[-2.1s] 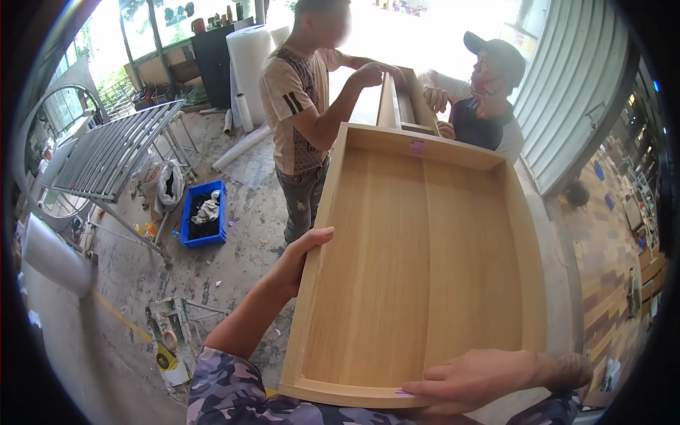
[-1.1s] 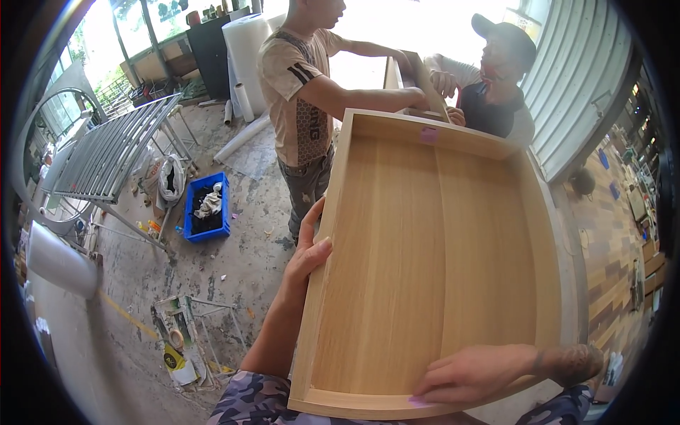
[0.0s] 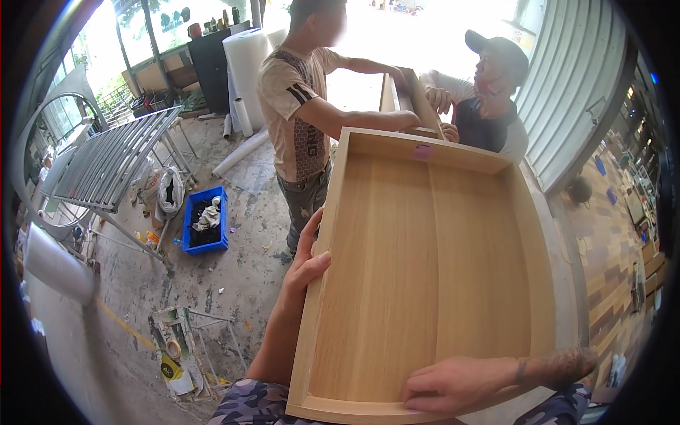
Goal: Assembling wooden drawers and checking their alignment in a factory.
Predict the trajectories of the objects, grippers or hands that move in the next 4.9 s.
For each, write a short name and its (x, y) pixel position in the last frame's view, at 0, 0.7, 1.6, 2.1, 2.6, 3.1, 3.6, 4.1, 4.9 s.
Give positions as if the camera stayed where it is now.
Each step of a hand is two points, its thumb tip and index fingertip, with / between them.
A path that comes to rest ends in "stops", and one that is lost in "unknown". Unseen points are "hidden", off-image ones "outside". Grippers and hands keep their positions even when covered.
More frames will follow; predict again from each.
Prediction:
right hand: (411, 408)/(409, 403) (412, 407)/(412, 402) (413, 407)/(414, 401) (414, 406)/(414, 400) (412, 407)/(414, 399) (413, 407)/(417, 399) stops

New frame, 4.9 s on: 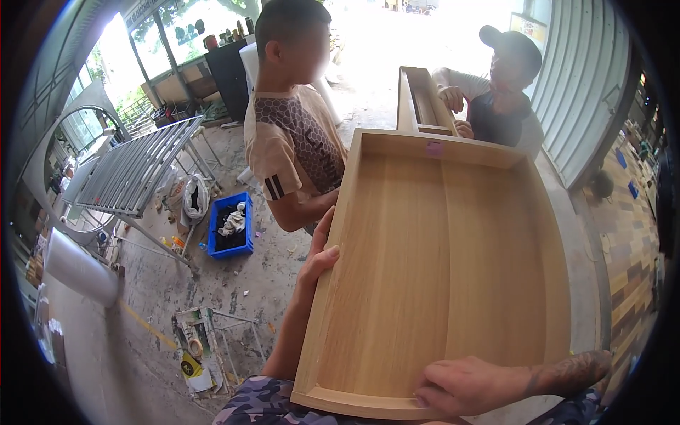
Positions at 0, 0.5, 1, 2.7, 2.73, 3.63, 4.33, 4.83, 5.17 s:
small purple sticker: (422, 403) (424, 401) (421, 400) (423, 402) (423, 402) (425, 400) (435, 397) (431, 406) (439, 357)
right hand: (420, 400)/(423, 393) (422, 398)/(426, 392) (419, 399)/(425, 391) (432, 401)/(424, 397) (432, 401)/(423, 396) (433, 402)/(431, 400) (438, 396)/(432, 392) (442, 407)/(427, 405) (448, 363)/(446, 356)

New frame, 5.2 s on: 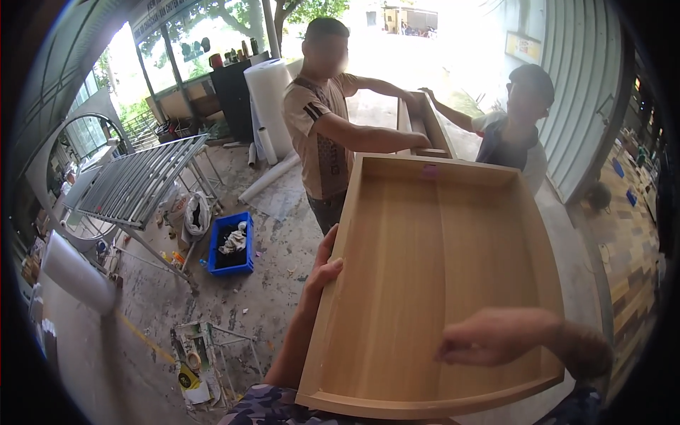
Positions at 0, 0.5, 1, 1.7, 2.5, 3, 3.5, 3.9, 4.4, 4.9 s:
light wooden drawer: (433, 285) (436, 290) (434, 286) (432, 279) (442, 290) (428, 317) (403, 355) (415, 346) (417, 346) (409, 341)
right hand: (449, 358)/(447, 353) (399, 169)/(399, 152) (381, 197)/(374, 186) (526, 244)/(519, 240) (569, 358)/(562, 345) (549, 360)/(547, 340) (451, 413)/(435, 399) (459, 422)/(449, 406) (464, 414)/(443, 401) (460, 416)/(439, 391)

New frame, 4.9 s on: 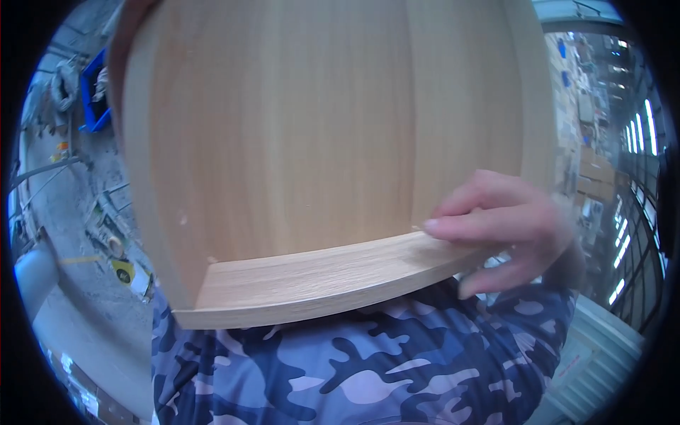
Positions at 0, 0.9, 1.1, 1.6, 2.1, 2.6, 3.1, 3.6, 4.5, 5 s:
light wooden drawer: (345, 117) (373, 64) (414, 50) (430, 44) (447, 44) (415, 44) (418, 23) outside outside outside
left hand: outside outside outside (170, 12)/outside (214, 11)/outside outside unknown
right hand: (469, 276)/(440, 231) (299, 239)/(245, 242) (296, 235)/(249, 236) (573, 113)/(588, 119) (509, 232)/(504, 230) (580, 126)/(581, 123) outside outside outside outside

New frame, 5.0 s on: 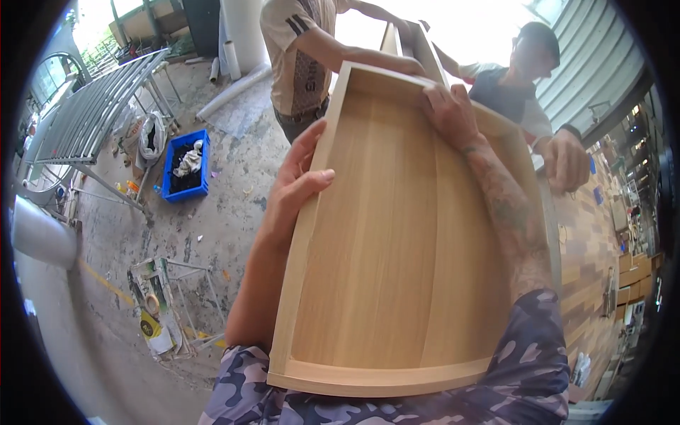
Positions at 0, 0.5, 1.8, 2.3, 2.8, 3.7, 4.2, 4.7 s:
right hand: (423, 105)/(425, 100) (421, 106)/(423, 103) (426, 100)/(434, 79) (417, 102)/(423, 94) stops

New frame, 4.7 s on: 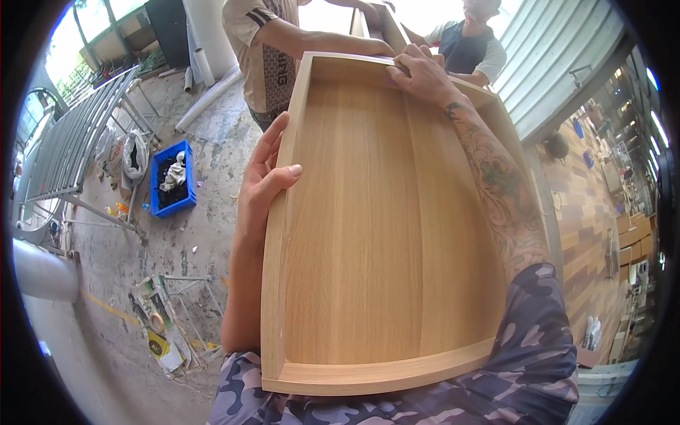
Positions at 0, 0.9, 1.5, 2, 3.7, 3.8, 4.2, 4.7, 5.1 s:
light wooden drawer: (391, 223) (393, 224) (396, 223) (397, 220) (393, 234) (399, 232) stops
left hand: (299, 169)/(289, 118) (299, 172)/(290, 118) (298, 166)/(290, 113) (300, 167)/(291, 115) (280, 172)/(276, 123) (281, 170)/(278, 122) (281, 170)/(279, 123) (281, 173)/(279, 123) (279, 175)/(276, 126)
right hand: (397, 71)/(397, 62) (398, 71)/(397, 65) (394, 69)/(396, 63) (400, 68)/(399, 62) (399, 80)/(399, 76) (398, 75)/(400, 73) (405, 78)/(394, 74) (403, 77)/(397, 69) (406, 77)/(396, 69)

